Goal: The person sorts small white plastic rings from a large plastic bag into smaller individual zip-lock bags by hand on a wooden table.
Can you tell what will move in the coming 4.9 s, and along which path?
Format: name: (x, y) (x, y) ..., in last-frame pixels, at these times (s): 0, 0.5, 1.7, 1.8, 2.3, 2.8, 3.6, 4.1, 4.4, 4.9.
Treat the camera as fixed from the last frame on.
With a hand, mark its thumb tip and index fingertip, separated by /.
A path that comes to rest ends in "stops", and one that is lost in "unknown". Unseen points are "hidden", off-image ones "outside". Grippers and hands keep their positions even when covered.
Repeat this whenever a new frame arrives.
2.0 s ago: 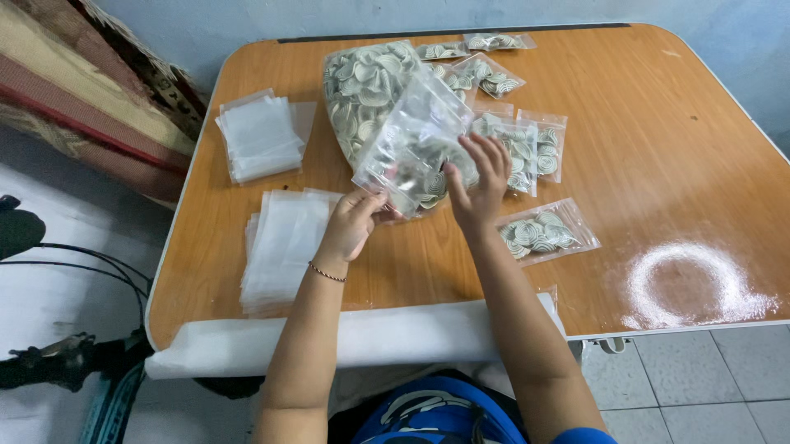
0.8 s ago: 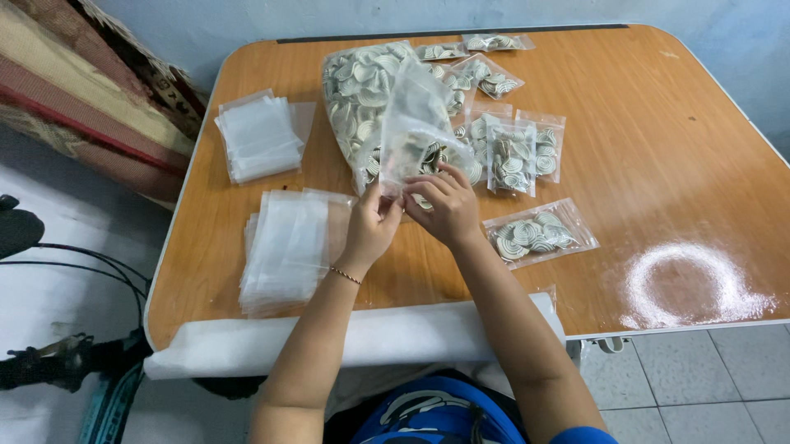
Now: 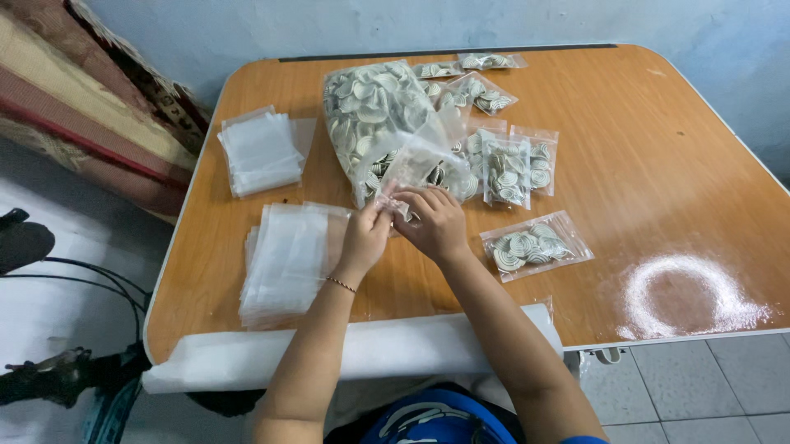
clear zip-lock bag: (417, 163) (410, 143) (419, 147) (420, 146) (424, 147) (425, 139) (416, 140) (407, 145) (412, 149) (414, 149)
right hand: (394, 207)/(394, 196) (400, 204)/(400, 202) (400, 204)/(402, 203) (401, 201)/(404, 200) (407, 205)/(409, 202) (412, 200)/(413, 200) (406, 203)/(410, 204) (402, 205)/(401, 201) stops

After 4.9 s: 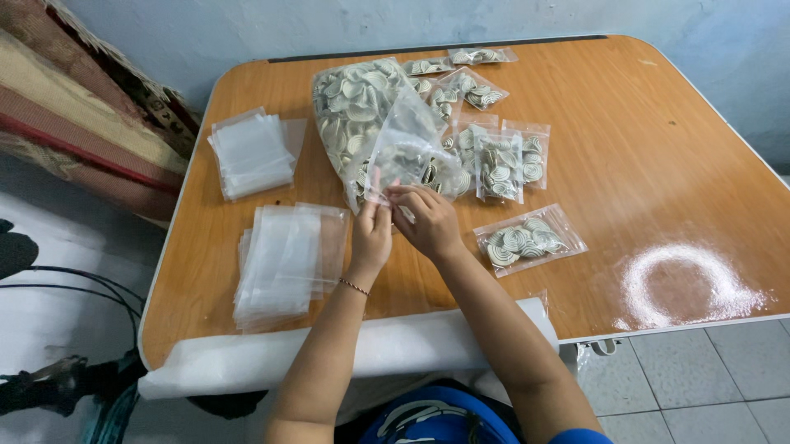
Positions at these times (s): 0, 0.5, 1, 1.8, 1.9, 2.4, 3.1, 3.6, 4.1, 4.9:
clear zip-lock bag: (402, 146) (398, 150) (419, 164) (426, 174) (428, 182) (398, 144) (382, 142) (354, 139) (362, 143) (346, 135)
left hand: (389, 204)/(381, 169) (385, 215)/(383, 189) (386, 217)/(397, 191) (385, 220)/(396, 187) (382, 218)/(394, 191) (379, 202)/(376, 167) (377, 197)/(363, 166) (376, 194)/(357, 163) (374, 194)/(356, 162) (366, 193)/(355, 169)
right hand: (390, 203)/(390, 203) (390, 206)/(393, 208) (389, 217)/(398, 213) (390, 220)/(399, 222) (392, 219)/(400, 222) (392, 202)/(399, 197) (391, 210)/(393, 213) (388, 207)/(387, 190) (386, 207)/(389, 180) (393, 214)/(384, 180)

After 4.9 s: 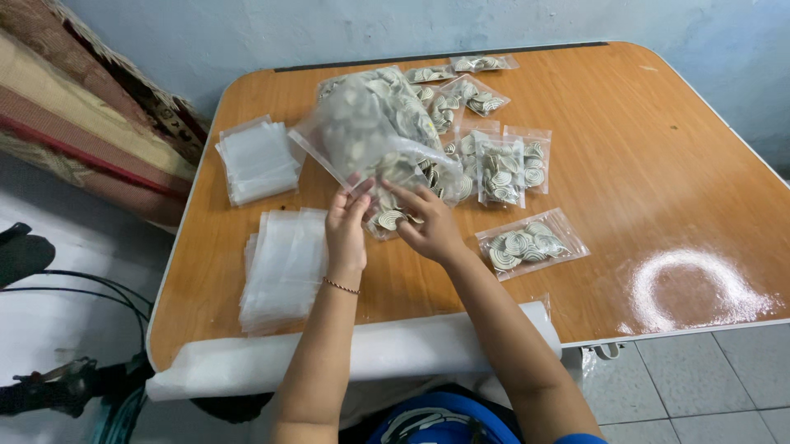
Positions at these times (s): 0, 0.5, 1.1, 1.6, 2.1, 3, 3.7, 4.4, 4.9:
clear zip-lock bag: (349, 142) (384, 183) (415, 179) (412, 185) (404, 179) (402, 182) (384, 191) (383, 207) (378, 204)
left hand: (368, 198)/(357, 175) (398, 201)/(400, 194) (365, 193)/(372, 181) (369, 196)/(365, 189) (352, 192)/(355, 188) (350, 192)/(354, 192) (402, 214)/(349, 162) (401, 232)/(374, 175) (402, 224)/(363, 168)
right hand: (395, 219)/(386, 186) (412, 189)/(417, 186) (451, 175)/(461, 170) (461, 179)/(466, 176) (458, 187)/(460, 181) (459, 175)/(449, 159) (447, 182)/(417, 175) (456, 171)/(433, 169) (416, 207)/(411, 190)

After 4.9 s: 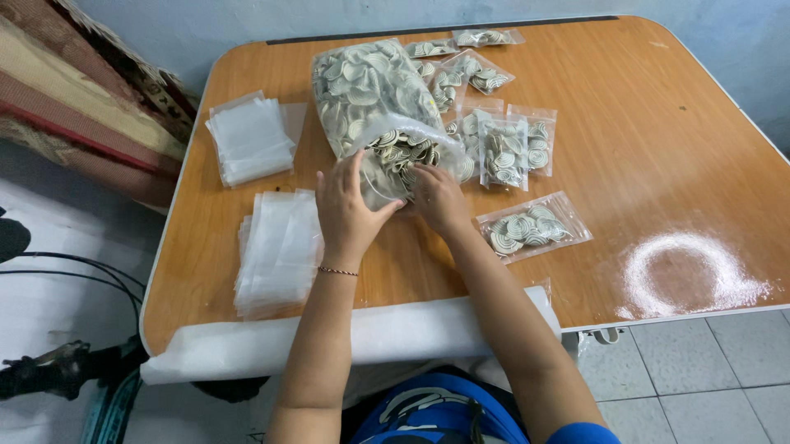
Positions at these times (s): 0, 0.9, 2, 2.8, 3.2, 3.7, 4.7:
clear zip-lock bag: (377, 185) (368, 184) (368, 185) (370, 202) (362, 216) (361, 215) (365, 322)
striped round piece: hidden hidden hidden (424, 164) (427, 161) (408, 173) (398, 351)
left hand: (402, 207)/(362, 148) (398, 200)/(347, 144) (398, 200)/(346, 145) (401, 211)/(366, 148) (414, 215)/(386, 153) (415, 214)/(380, 153) (313, 293)/(368, 251)
right hand: (416, 189)/(411, 171) (405, 201)/(409, 177) (409, 188)/(413, 173) (420, 173)/(422, 158) (429, 167)/(435, 149) (415, 174)/(409, 172) (444, 158)/(434, 160)

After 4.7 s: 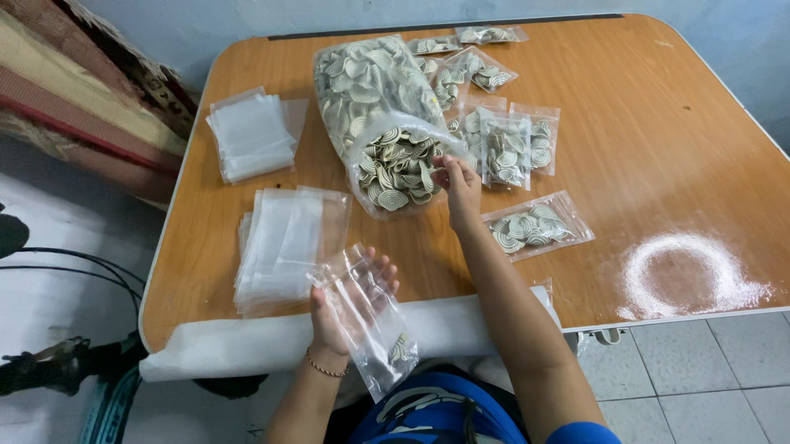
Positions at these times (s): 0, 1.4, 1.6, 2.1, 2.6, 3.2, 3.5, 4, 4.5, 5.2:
clear zip-lock bag: (365, 321) (358, 180) (355, 178) (353, 176) (358, 179) (354, 180) (355, 179) (376, 192) stops
left hand: (313, 292)/(369, 250) (393, 188)/(343, 142) (387, 187)/(336, 143) (387, 190)/(337, 144) (390, 189)/(340, 141) (390, 189)/(338, 141) (388, 191)/(338, 143) (407, 206)/(368, 150) (402, 210)/(378, 154) (408, 214)/(378, 154)
right hand: (446, 157)/(436, 159) (411, 194)/(409, 176) (410, 200)/(410, 178) (411, 195)/(415, 180) (402, 190)/(413, 167) (406, 191)/(408, 174) (405, 192)/(410, 182) (413, 168)/(418, 160) (426, 163)/(431, 156) (448, 150)/(436, 143)

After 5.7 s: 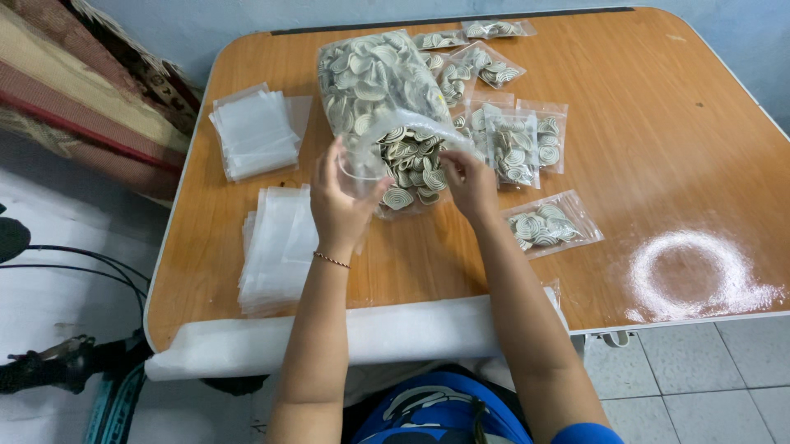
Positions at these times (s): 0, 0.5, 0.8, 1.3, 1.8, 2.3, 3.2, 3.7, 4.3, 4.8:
clear zip-lock bag: (358, 183) (353, 185) (352, 185) (353, 184) (354, 186) (357, 196) (409, 238) (405, 238) (374, 217) (395, 159)
striped round piece: hidden hidden hidden hidden hidden (413, 165) (445, 153) (422, 199) (379, 230) (385, 178)
left hand: (393, 177)/(339, 134) (385, 175)/(330, 137) (386, 175)/(332, 136) (384, 173)/(329, 137) (385, 174)/(330, 136) (363, 169)/(351, 142) (408, 191)/(447, 187) (407, 192)/(443, 186) (332, 179)/(379, 149) (390, 183)/(394, 160)
right hand: (442, 164)/(440, 157) (432, 185)/(422, 167) (435, 177)/(430, 171) (389, 204)/(385, 184) (396, 195)/(393, 177) (419, 174)/(420, 152) (463, 148)/(466, 139) (430, 172)/(431, 177) (408, 204)/(404, 206) (405, 190)/(405, 189)

